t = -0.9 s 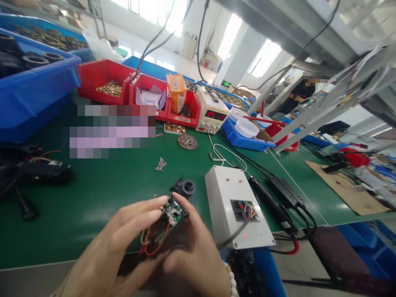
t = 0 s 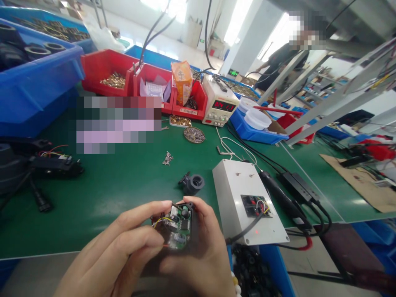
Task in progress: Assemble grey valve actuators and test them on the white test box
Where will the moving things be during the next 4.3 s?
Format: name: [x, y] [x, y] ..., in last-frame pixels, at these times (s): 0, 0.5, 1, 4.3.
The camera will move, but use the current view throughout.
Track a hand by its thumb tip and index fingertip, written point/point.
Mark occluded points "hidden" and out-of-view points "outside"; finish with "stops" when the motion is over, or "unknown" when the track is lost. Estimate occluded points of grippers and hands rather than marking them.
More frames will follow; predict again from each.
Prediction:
black actuator with circuit board: [178, 224] [182, 227] [188, 231] [169, 224]
right hand: [149, 276]/[185, 201] [164, 275]/[193, 198] [190, 277]/[199, 198] [147, 257]/[183, 204]

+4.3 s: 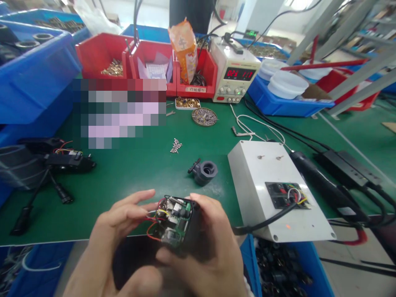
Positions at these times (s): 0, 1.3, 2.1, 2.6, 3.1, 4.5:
black actuator with circuit board: [175, 220] [153, 202] [157, 213] [161, 208] [163, 212] [163, 185]
grey plastic valve body: [204, 172] [185, 240] [180, 252] [178, 245] [178, 252] [173, 201]
black test cable with connector: [260, 225] [260, 225] [260, 225] [260, 225] [260, 225] [220, 233]
left hand: [156, 261]/[143, 216] [125, 210]/[140, 191] [136, 228]/[146, 206] [152, 225]/[154, 201] [152, 228]/[153, 206] [165, 200]/[165, 177]
right hand: [152, 257]/[188, 198] [182, 274]/[180, 221] [176, 277]/[180, 224] [184, 257]/[179, 222] [174, 258]/[178, 226] [205, 217]/[202, 186]

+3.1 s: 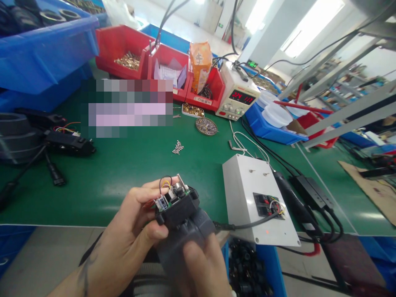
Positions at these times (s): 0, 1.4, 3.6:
black actuator with circuit board: [177, 203] [168, 181] [183, 190]
grey plastic valve body: [185, 240] [176, 198] [187, 211]
black test cable with connector: [241, 226] [207, 231] [242, 239]
left hand: [168, 215]/[169, 197] [172, 195]/[168, 175] [184, 213]/[176, 181]
right hand: [181, 244]/[177, 221] [212, 212]/[208, 186] [336, 238]/[333, 234]

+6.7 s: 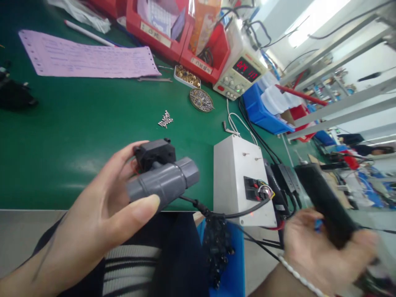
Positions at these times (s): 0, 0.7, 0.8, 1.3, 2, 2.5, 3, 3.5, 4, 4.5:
black actuator with circuit board: [155, 155] [158, 157] [159, 156] [157, 156] [153, 153] [152, 153] [156, 153] [153, 153] [147, 154] [145, 155]
grey plastic valve body: [163, 184] [168, 182] [168, 182] [169, 181] [164, 175] stops
left hand: [152, 182]/[151, 146] [167, 188]/[154, 147] [166, 188]/[154, 147] [163, 191]/[155, 147] [161, 177]/[156, 147] [162, 179]/[158, 148] [161, 180]/[158, 147] [160, 181]/[157, 145] [162, 181]/[160, 148] [161, 182]/[161, 145]

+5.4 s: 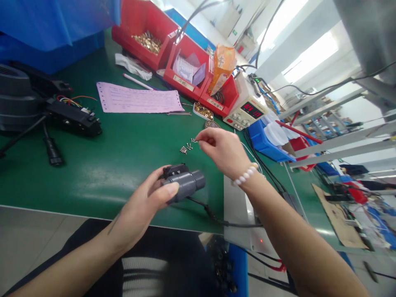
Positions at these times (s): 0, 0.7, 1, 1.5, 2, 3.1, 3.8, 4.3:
black actuator with circuit board: [175, 171] [190, 201] [171, 175] [176, 169] [176, 169] [219, 226] [193, 214] [194, 206]
grey plastic valve body: [185, 184] [199, 182] [187, 181] [185, 182] [185, 183] [218, 204] [193, 196] [191, 190]
left hand: [178, 180]/[179, 168] [188, 172]/[203, 173] [179, 174]/[185, 171] [183, 182]/[175, 164] [181, 183]/[177, 165] [206, 196]/[217, 195] [187, 187]/[193, 186] [187, 184]/[190, 180]
right hand: [201, 146]/[195, 144] [199, 197]/[194, 201] [199, 193]/[191, 194] [195, 140]/[197, 141] unknown

